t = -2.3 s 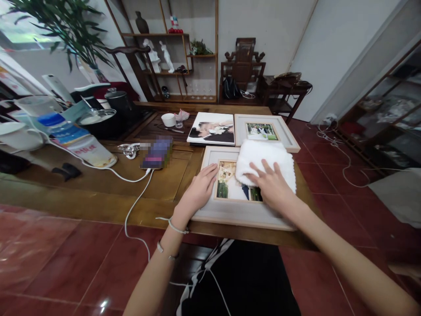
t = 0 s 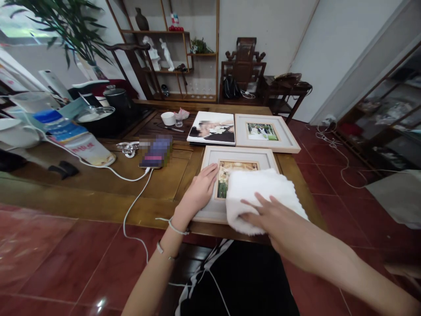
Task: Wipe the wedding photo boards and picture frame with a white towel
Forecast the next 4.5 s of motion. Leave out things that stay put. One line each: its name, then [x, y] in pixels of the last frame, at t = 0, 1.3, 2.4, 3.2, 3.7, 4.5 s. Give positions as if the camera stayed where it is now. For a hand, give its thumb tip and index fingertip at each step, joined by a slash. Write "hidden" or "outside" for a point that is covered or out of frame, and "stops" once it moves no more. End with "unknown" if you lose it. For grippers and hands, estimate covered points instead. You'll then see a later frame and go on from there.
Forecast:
white towel: [263, 201] [261, 202] [248, 198] [262, 179] [252, 179] [282, 202]
right hand: [277, 231]/[237, 216] [270, 234]/[235, 217] [265, 229]/[227, 215] [270, 204]/[241, 193] [269, 202]/[239, 184] [300, 227]/[258, 214]

